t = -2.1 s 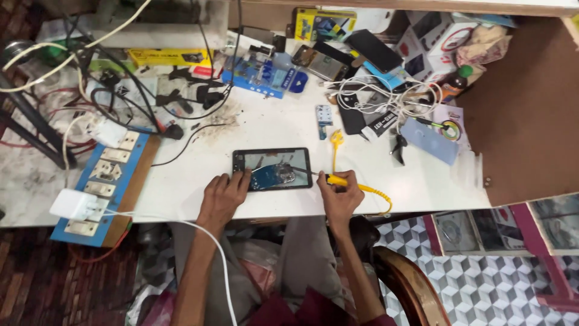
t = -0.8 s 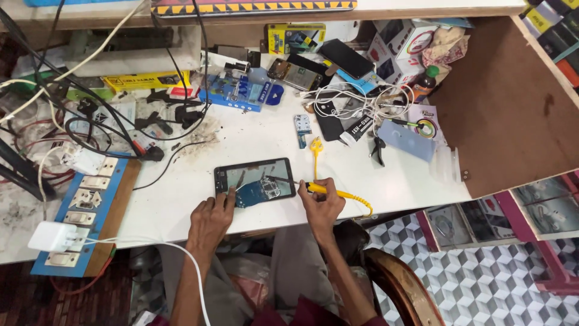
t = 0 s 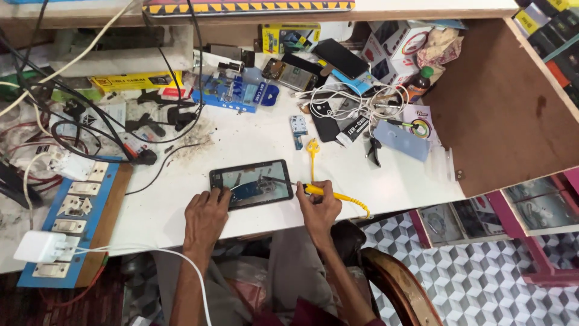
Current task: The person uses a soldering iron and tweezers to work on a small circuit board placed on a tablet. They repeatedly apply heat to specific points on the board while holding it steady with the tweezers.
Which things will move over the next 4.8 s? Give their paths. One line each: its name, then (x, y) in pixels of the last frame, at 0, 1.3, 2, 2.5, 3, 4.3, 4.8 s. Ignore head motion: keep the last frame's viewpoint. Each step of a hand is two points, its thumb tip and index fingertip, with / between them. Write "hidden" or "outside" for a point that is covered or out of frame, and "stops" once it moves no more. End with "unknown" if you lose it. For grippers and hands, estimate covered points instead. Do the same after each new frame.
yellow soldering iron: (314, 189) (314, 190) (314, 189) (307, 188) (296, 181) (285, 191) (286, 194)
metal tweezers: (235, 187) (235, 186) (233, 187) (229, 191) (224, 192) (235, 201) (227, 203)
left hand: (219, 205)/(226, 190) (219, 208)/(225, 191) (225, 199)/(225, 188) (226, 198)/(221, 189) (222, 195)/(220, 188) (238, 201)/(235, 198) (231, 202)/(228, 197)
right hand: (299, 184)/(312, 187) (299, 186)/(311, 188) (301, 186)/(312, 187) (286, 196)/(309, 172) (281, 184)/(293, 182) (262, 207)/(282, 191) (267, 201)/(280, 189)

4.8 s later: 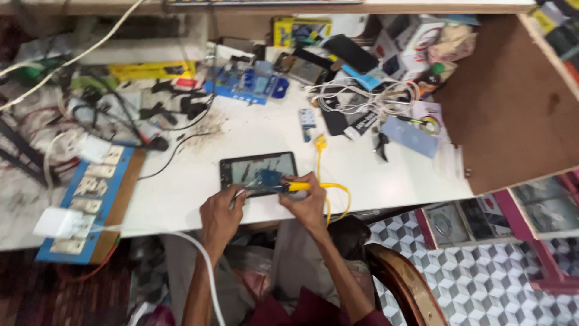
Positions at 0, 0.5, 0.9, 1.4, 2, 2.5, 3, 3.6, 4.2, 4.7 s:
yellow soldering iron: (299, 187) (302, 184) (298, 187) (296, 187) (302, 187) (303, 190) (303, 190) (301, 192) (300, 194) (349, 196)
metal tweezers: (242, 192) (237, 183) (241, 180) (239, 182) (249, 188) (243, 182) (243, 183) (243, 183) (250, 188) (251, 187)
left hand: (246, 191)/(243, 187) (219, 203)/(231, 181) (224, 194)/(233, 174) (224, 197)/(231, 175) (235, 204)/(243, 180) (233, 206)/(234, 176) (228, 204)/(235, 182) (221, 197)/(234, 177) (236, 201)/(247, 184) (235, 197)/(243, 183)
right hand: (280, 192)/(293, 181) (281, 192)/(296, 181) (277, 195)/(293, 185) (276, 193)/(293, 185) (281, 194)/(298, 186) (280, 197)/(297, 187) (282, 195)/(297, 187) (283, 197)/(298, 190) (281, 200)/(297, 191) (342, 189)/(351, 187)

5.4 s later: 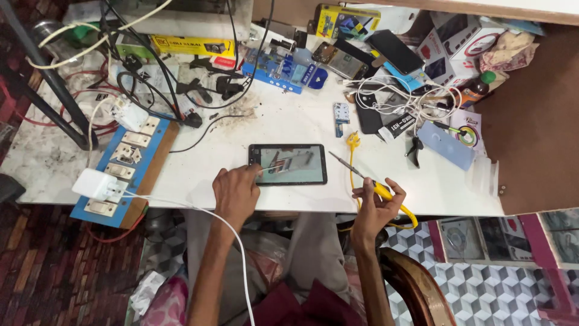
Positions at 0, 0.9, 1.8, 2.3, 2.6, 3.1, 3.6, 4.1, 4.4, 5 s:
yellow soldering iron: (380, 189) (353, 185) (353, 185) (359, 167) (363, 175) (361, 175) stops
left hand: (252, 184)/(258, 174) (247, 180)/(245, 173) (250, 184)/(249, 178) (250, 187)/(249, 176) (248, 176)/(249, 170) stops
right hand: (367, 181)/(384, 179) (341, 172)/(351, 180) (344, 175)/(350, 182) (349, 158)/(357, 162) (353, 164)/(360, 170) (352, 166)/(358, 172) (349, 165)/(355, 172) stops

